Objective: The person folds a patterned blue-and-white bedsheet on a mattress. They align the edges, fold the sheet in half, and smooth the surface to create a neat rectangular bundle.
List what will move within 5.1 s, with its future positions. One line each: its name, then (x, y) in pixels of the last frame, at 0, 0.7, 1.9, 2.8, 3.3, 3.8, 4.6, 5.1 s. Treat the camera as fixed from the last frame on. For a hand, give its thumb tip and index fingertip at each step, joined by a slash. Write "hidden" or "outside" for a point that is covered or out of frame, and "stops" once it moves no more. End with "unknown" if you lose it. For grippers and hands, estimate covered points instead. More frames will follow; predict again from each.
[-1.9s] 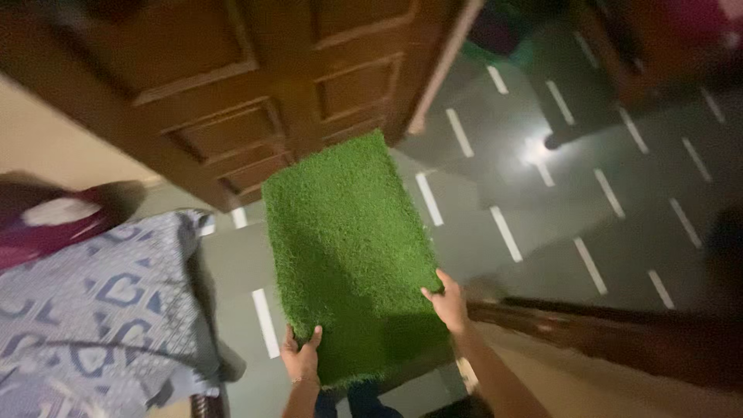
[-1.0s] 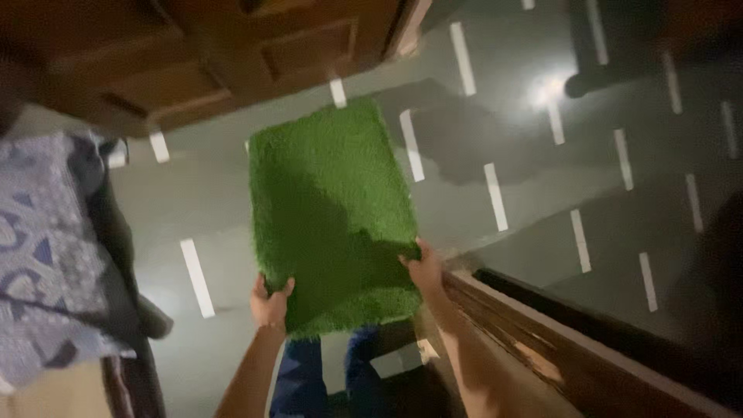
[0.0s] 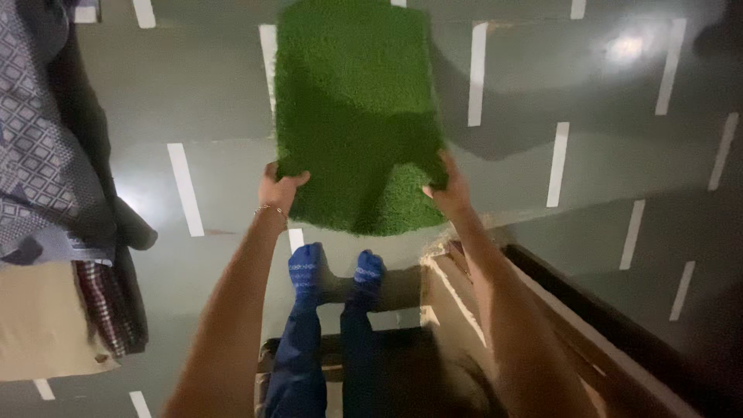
left hand: (305, 177)/(285, 164) (306, 206)/(312, 189) (287, 226)/(300, 191) outside/(63, 415) outside outside outside (25, 293)/outside
right hand: (426, 188)/(441, 154) (422, 193)/(416, 160) (415, 188)/(374, 150) (147, 312)/(42, 296) outside outside outside outside

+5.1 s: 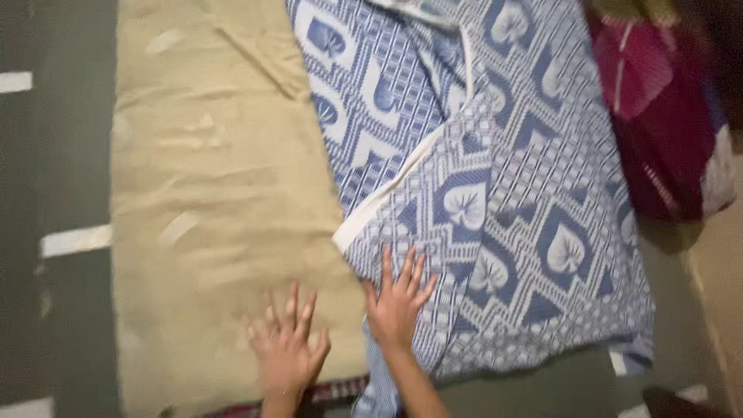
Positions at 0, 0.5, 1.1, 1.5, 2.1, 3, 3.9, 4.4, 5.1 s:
blue-and-white patterned bedsheet: (488, 186) (488, 164) (453, 279) (355, 294) (336, 303) (367, 290) (357, 264) (355, 291) (392, 295)
left hand: (325, 330)/(311, 290) (333, 312)/(310, 273) (272, 325)/(295, 285) outside/(55, 410) outside outside/(301, 416) outside/(300, 401) outside outside
right hand: (364, 280)/(389, 249) (364, 262)/(385, 231) (292, 343)/(275, 321) outside outside/(347, 392) (478, 366)/(482, 362) (535, 373)/(530, 355) (503, 379)/(529, 370) outside/(494, 376)

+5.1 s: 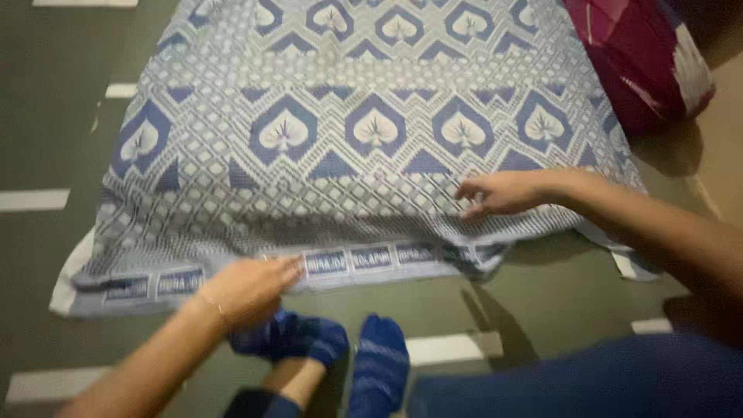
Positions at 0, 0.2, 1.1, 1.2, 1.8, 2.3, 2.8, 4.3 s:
blue-and-white patterned bedsheet: (360, 139) (360, 139) (360, 139) (360, 139) (379, 148) (403, 175) (419, 181) (424, 158)
left hand: (273, 297)/(303, 270) (276, 280)/(304, 256) (386, 239)/(388, 234) (406, 241)/(401, 237) (346, 271)/(370, 263) (435, 263)/(433, 237) (425, 277)/(427, 250) (442, 244)/(467, 209)
right hand: (463, 215)/(459, 198) (495, 236)/(484, 212) (520, 252)/(507, 233) (522, 232)/(511, 219) (468, 259)/(454, 245) (475, 264)/(467, 249) (467, 271)/(475, 262) (627, 205)/(661, 211)

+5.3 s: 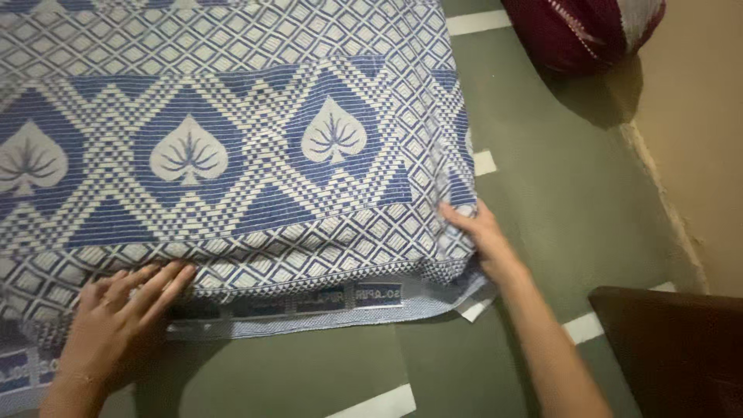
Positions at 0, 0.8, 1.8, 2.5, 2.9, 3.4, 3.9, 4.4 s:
blue-and-white patterned bedsheet: (238, 163) (271, 184) (241, 178) (273, 141) (311, 147) (321, 144) (311, 128) (331, 122)
left hand: (167, 324)/(185, 272) (320, 312)/(352, 262) (360, 268)/(385, 243) (471, 217)/(461, 181) (449, 219)/(445, 171) (459, 220)/(438, 167) (441, 222)/(426, 171) (427, 210)/(418, 170)
right hand: (447, 210)/(446, 201) (532, 232)/(543, 214) (457, 186)/(433, 177) (483, 225)/(474, 215) (476, 229)/(478, 203) (440, 237)/(452, 206) (438, 226)/(410, 211) (425, 223)/(420, 201)

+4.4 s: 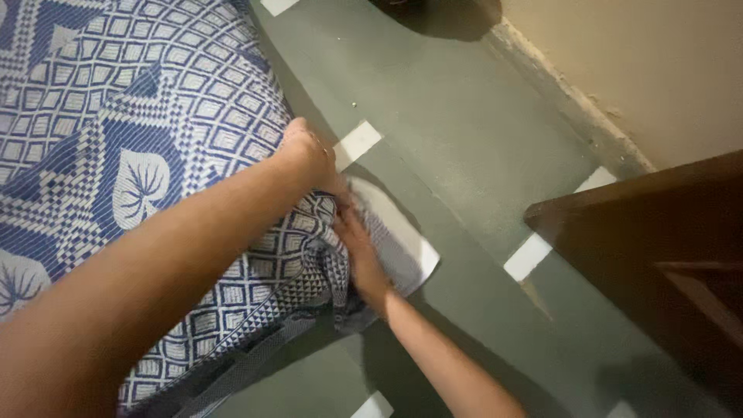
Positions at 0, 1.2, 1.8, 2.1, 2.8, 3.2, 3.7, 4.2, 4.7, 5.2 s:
blue-and-white patterned bedsheet: (151, 174) (52, 289) (83, 311) (55, 340) (83, 352) (61, 359) (66, 346) (101, 302) (124, 290) (102, 303)
left hand: (350, 202)/(327, 160) outside/(217, 332) outside/(205, 405) outside outside outside outside/(182, 403) (198, 389)/(187, 375) (192, 365)/(193, 350) outside/(181, 417)
right hand: (338, 222)/(336, 196) (344, 368)/(327, 377) (448, 306)/(465, 294) (349, 374)/(322, 345) (323, 384)/(312, 369) (308, 410)/(311, 393) (287, 361)/(306, 332) (316, 294)/(321, 276) (297, 324)/(297, 308) (388, 249)/(379, 247)

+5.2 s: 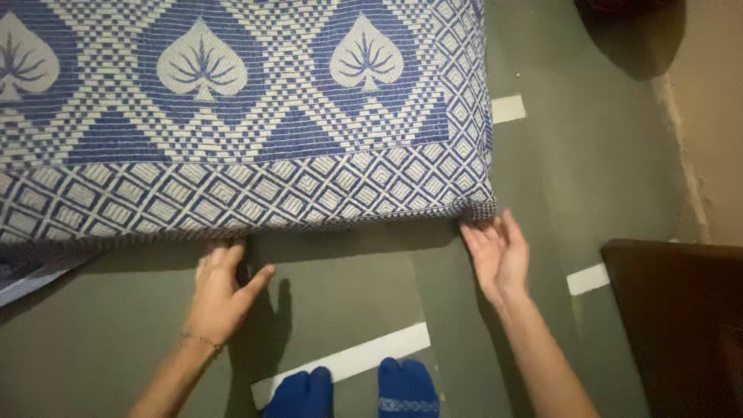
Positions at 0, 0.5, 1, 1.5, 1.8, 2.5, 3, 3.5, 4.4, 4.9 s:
blue-and-white patterned bedsheet: (244, 116) (240, 121) (249, 124) (198, 135) (147, 138) (30, 140) outside outside outside outside
left hand: (266, 266)/(240, 248) (214, 251)/(217, 242) (158, 187)/(163, 202) (171, 181)/(188, 178) (223, 215)/(235, 206) outside outside outside outside outside
right hand: (508, 211)/(481, 204) (514, 183)/(466, 177) (440, 201)/(421, 191) (418, 187)/(422, 177) (430, 181)/(436, 170) (68, 320)/(32, 298) (79, 300)/(76, 290) outside outside/(21, 266) (6, 256)/(28, 233)

